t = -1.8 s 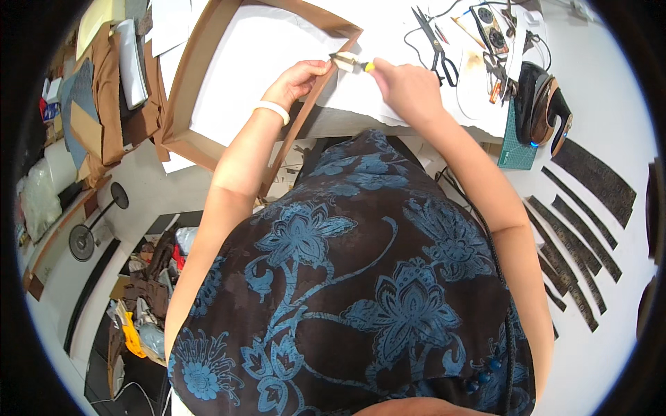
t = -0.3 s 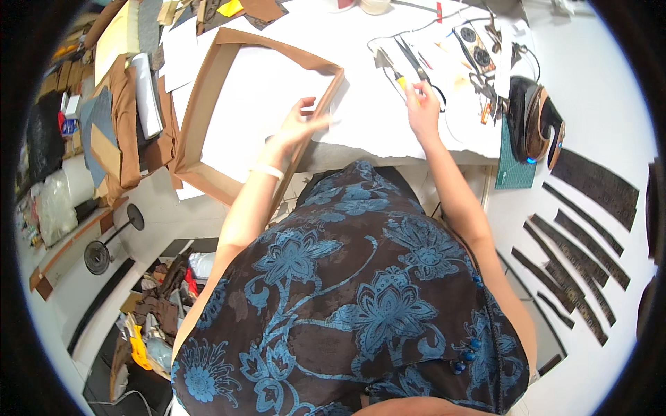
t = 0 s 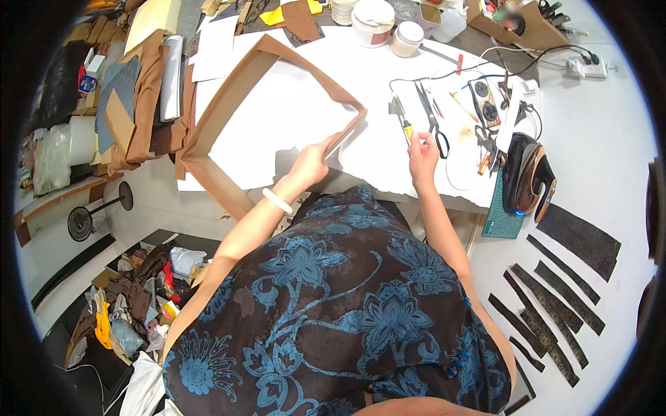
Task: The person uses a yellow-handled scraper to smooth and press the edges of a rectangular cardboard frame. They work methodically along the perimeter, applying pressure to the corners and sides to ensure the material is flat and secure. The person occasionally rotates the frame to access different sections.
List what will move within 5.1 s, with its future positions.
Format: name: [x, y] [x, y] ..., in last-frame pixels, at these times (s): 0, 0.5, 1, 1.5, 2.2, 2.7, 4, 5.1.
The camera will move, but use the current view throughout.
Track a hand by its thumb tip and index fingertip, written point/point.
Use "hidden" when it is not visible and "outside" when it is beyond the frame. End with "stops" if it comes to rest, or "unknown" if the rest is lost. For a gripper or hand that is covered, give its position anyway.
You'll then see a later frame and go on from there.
yellow-handled corded scraper iron: [404, 122] [410, 132] [394, 159] [383, 162] [379, 159] [387, 164] [378, 147] [379, 137]
left hand: [322, 161]/[339, 134] [330, 173]/[327, 147] [355, 150]/[358, 146] [357, 149]/[362, 147] [357, 149]/[362, 148] [358, 147]/[364, 145] [356, 138]/[363, 140] [357, 136]/[366, 138]
right hand: [414, 133]/[413, 140] [421, 141]/[419, 148] [405, 162]/[407, 170] [391, 169]/[395, 171] [389, 166]/[397, 165] [394, 167]/[402, 165] [387, 154]/[391, 162] [386, 141]/[396, 141]

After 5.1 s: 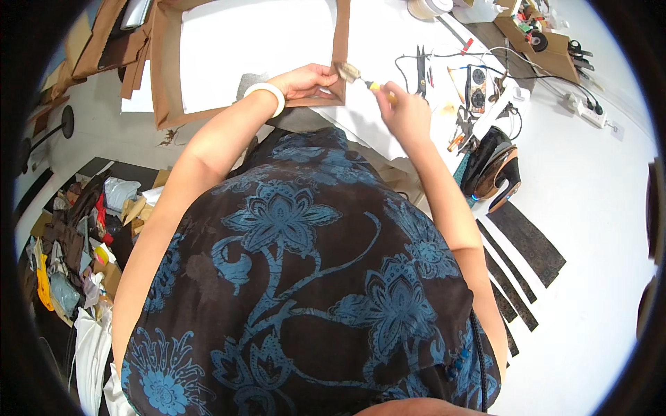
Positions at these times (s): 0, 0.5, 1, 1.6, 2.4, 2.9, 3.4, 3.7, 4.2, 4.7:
brown rectangular cardboard frame: [252, 52] [245, 42] [241, 47] [247, 50] [242, 45] [244, 40] [238, 39] stops
yellow-handled corded scraper iron: [367, 84] [370, 83] [364, 77] [371, 56] [365, 76] [361, 73] [363, 37] [361, 32] [362, 65] [355, 75]
left hand: [337, 77]/[345, 82] [334, 43]/[340, 52] [329, 46]/[337, 52] [335, 44]/[340, 54] [326, 48]/[332, 53] [322, 37]/[325, 42] [323, 36]/[326, 38] [326, 34]/[327, 38] [323, 36]/[329, 38] [319, 37]/[321, 42]
right hand: [375, 92]/[385, 94] [383, 90]/[382, 99] [373, 83]/[383, 84] [380, 66]/[390, 68] [376, 85]/[380, 86] [374, 80]/[379, 81] [377, 47]/[382, 47] [374, 45]/[379, 44] [376, 69]/[381, 68] [369, 75]/[373, 77]

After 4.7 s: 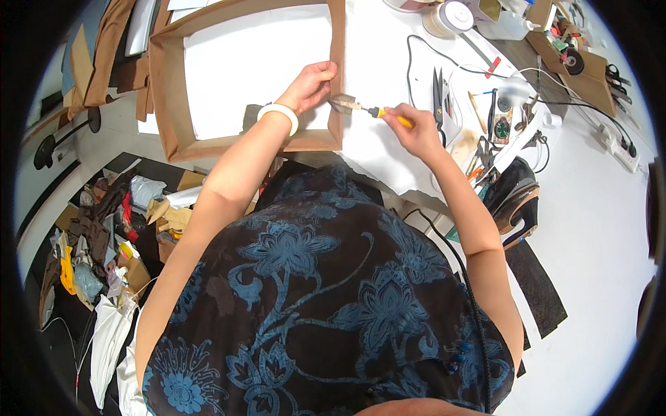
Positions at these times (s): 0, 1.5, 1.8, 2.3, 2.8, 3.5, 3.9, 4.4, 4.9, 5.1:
brown rectangular cardboard frame: [248, 73] [259, 73] [256, 71] [252, 66] [252, 65] [258, 62] [263, 58] [259, 60] stops
yellow-handled corded scraper iron: [370, 110] [379, 58] [377, 44] [379, 45] [377, 24] [372, 29] [366, 42] [369, 24] [371, 7] [371, 10]
left hand: [335, 65]/[337, 71] [341, 50]/[350, 54] [334, 43]/[346, 48] [338, 19]/[343, 22] [339, 20]/[341, 24] [328, 21]/[337, 24] [329, 4]/[338, 8] [334, 1]/[344, 5] stops
right hand: [385, 112]/[389, 112] [395, 62]/[405, 64] [389, 50]/[400, 53] [394, 43]/[402, 45] [395, 32]/[401, 32] [384, 40]/[383, 48] [379, 48]/[378, 61] [379, 29]/[378, 41] [384, 13]/[384, 26] [383, 13]/[385, 26]

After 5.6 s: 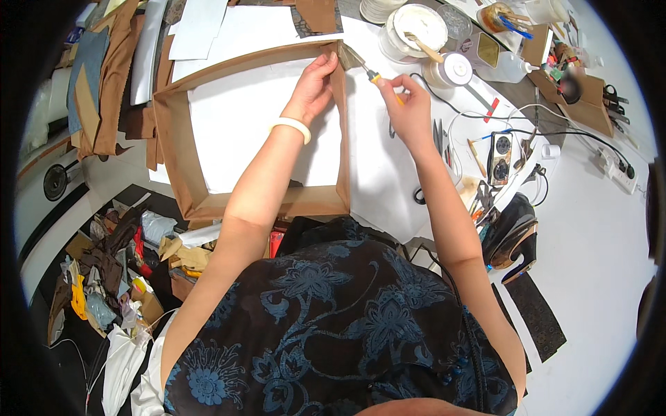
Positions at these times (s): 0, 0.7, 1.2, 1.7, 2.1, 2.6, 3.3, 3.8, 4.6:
yellow-handled corded scraper iron: [371, 75] [378, 59] [379, 53] [376, 55] [376, 81] [381, 65] [382, 81] [370, 77] [376, 69]
right hand: [380, 77]/[387, 89] [388, 64]/[399, 67] [390, 60]/[402, 63] [391, 64]/[401, 65] [391, 84]/[399, 83] [393, 75]/[402, 75] [397, 85]/[390, 94] [380, 86]/[381, 98] [385, 80]/[395, 85]

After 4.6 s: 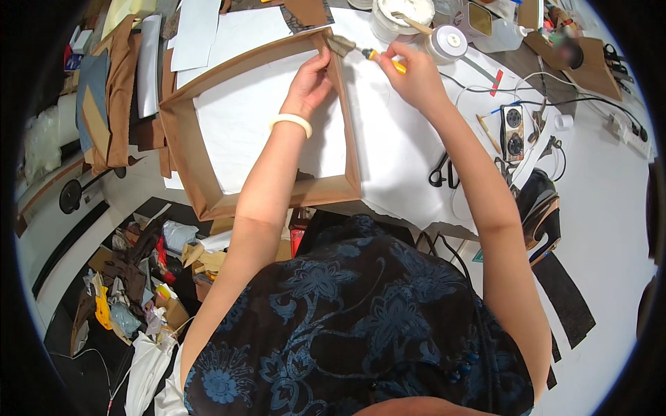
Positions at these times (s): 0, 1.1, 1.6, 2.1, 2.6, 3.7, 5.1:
yellow-handled corded scraper iron: [366, 53] [381, 151] [403, 139] [361, 115] [360, 99] [357, 66] [474, 146]
left hand: [326, 50]/[334, 50] [319, 83]/[321, 85] [334, 99]/[324, 91] [330, 104]/[340, 99] [335, 102]/[342, 101] [339, 102]/[339, 95] [339, 143]/[338, 133]
right hand: [378, 62]/[388, 66] [396, 158]/[400, 153] [416, 150]/[409, 157] [373, 121]/[374, 132] [371, 107]/[372, 118] [368, 73]/[369, 84] [482, 163]/[481, 166]

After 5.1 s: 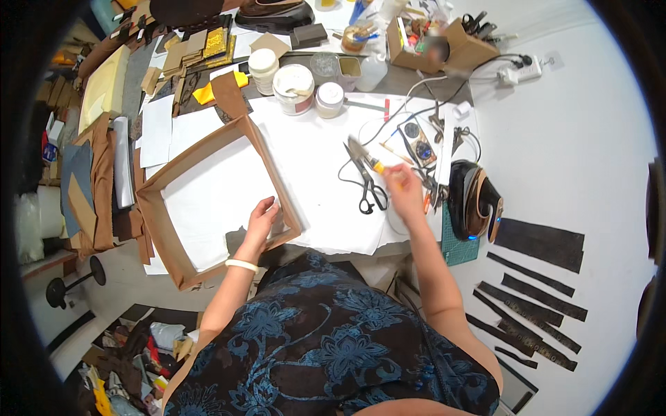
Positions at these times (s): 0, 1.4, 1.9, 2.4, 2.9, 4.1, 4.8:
brown rectangular cardboard frame: [216, 202] [219, 199] [230, 202] [255, 204] [270, 194] [268, 199] [264, 199]
yellow-handled corded scraper iron: [373, 163] [351, 78] stops
left hand: [274, 203]/[275, 198] [163, 253]/[164, 258] [233, 285]/[235, 290] [307, 267]/[321, 267] [179, 216]/[182, 211] [176, 179]/[178, 181] [183, 164]/[183, 161]
right hand: [383, 172]/[386, 176] [287, 186]/[290, 181] [261, 113]/[260, 107] [239, 111]/[233, 107] [190, 175]/[196, 173] [353, 187]/[355, 185] [243, 166]/[243, 163]

